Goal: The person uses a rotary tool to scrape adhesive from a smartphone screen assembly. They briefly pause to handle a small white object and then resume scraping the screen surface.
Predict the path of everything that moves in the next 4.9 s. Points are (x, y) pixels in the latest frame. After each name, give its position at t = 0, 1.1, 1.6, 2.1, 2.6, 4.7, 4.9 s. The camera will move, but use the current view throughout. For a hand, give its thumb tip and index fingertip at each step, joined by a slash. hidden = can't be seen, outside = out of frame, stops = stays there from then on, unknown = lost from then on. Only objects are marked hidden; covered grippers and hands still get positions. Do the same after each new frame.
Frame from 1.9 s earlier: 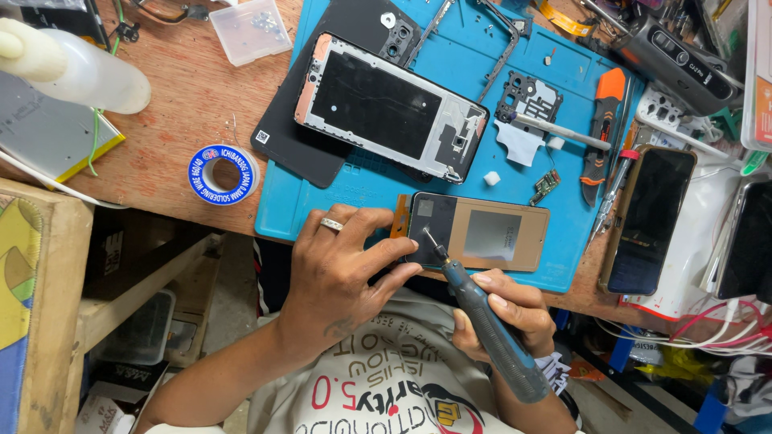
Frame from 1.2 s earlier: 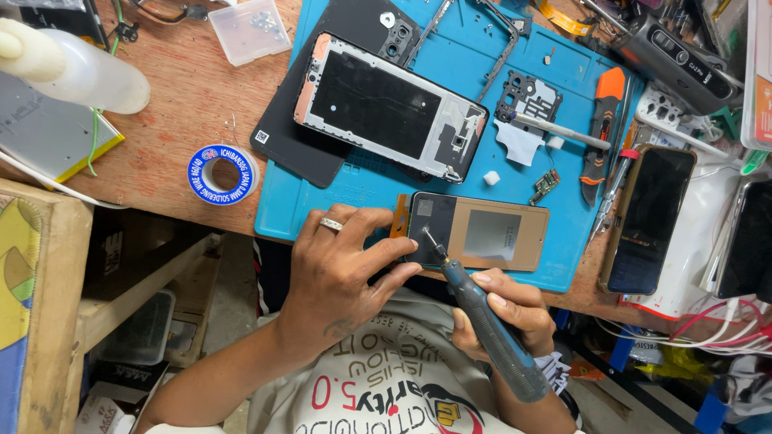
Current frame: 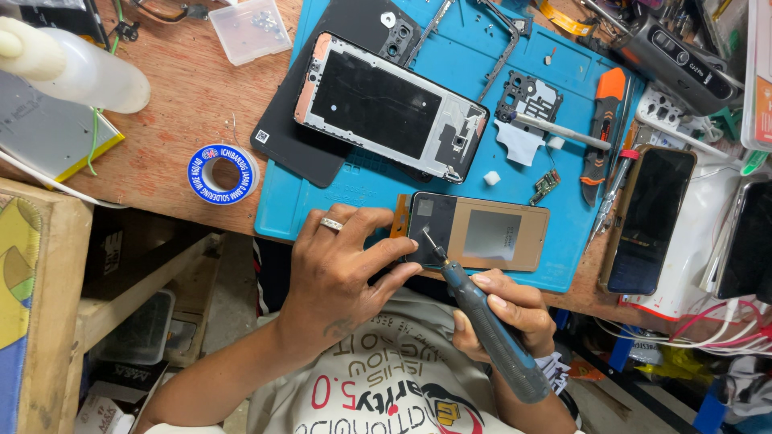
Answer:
blue-gray rotary tool: (493, 330) (582, 275) (556, 264) (545, 258) (544, 254) stops
right hand: (455, 307)/(494, 299) (576, 300)/(586, 253) (573, 286)/(584, 248) (574, 277)/(586, 244) (572, 270)/(583, 240) (566, 267)/(577, 240) (567, 266)/(578, 239)

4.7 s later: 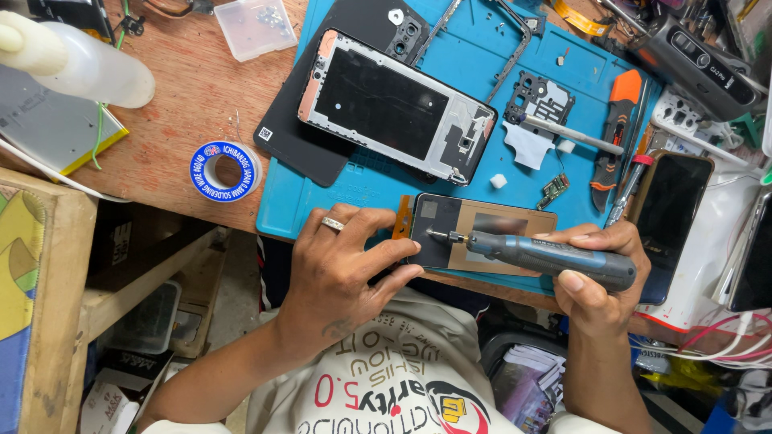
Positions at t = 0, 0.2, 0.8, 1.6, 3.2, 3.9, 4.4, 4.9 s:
blue-gray rotary tool: (543, 257) (543, 257) (543, 257) (542, 257) (543, 257) (558, 281) (617, 286) (536, 336)
right hand: (569, 273)/(582, 245) (570, 272)/(583, 245) (571, 273)/(582, 244) (571, 273)/(582, 245) (573, 272)/(583, 241) (595, 307)/(601, 267) (636, 319)/(642, 274) (508, 336)/(554, 316)

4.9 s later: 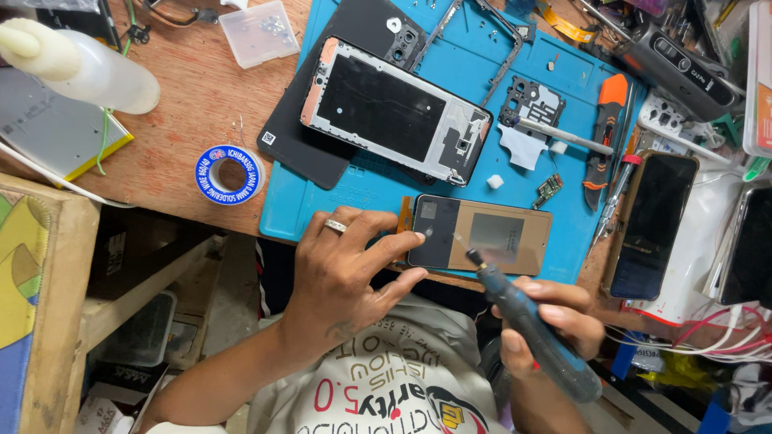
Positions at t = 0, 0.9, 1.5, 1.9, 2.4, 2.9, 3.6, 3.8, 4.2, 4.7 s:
blue-gray rotary tool: (534, 329) (495, 331) stops
right hand: (507, 330)/(551, 309) (469, 317)/(500, 304) stops

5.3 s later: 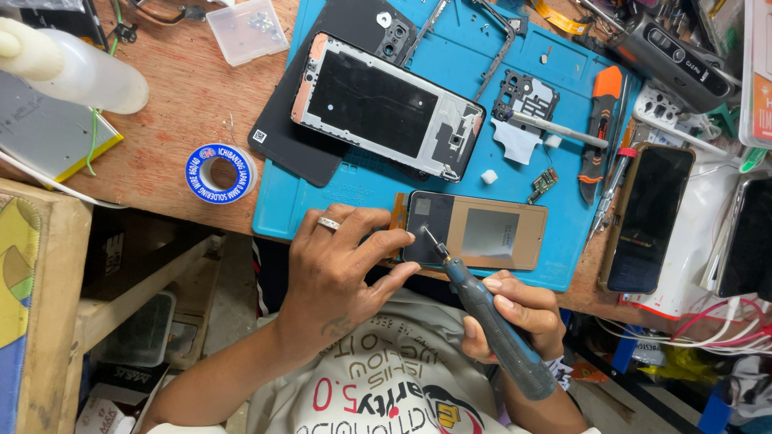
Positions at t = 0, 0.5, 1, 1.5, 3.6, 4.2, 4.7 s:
blue-gray rotary tool: (498, 328) (498, 327) (499, 327) (521, 320) (516, 309) stops
right hand: (468, 316)/(502, 299) (467, 316)/(501, 299) (470, 313)/(504, 299) (497, 325)/(528, 294) (491, 303)/(516, 279) stops

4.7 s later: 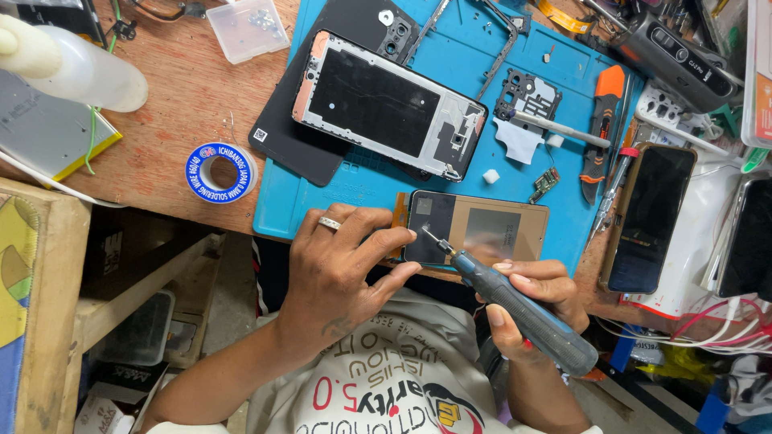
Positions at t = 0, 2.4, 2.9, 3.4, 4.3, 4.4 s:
blue-gray rotary tool: (517, 309) (566, 304) (567, 304) (570, 312) (526, 314) (523, 312)
right hand: (494, 304)/(518, 279) (561, 308)/(570, 275) (561, 304)/(568, 273) (561, 318)/(573, 283) (494, 299)/(527, 286) (491, 296)/(524, 285)

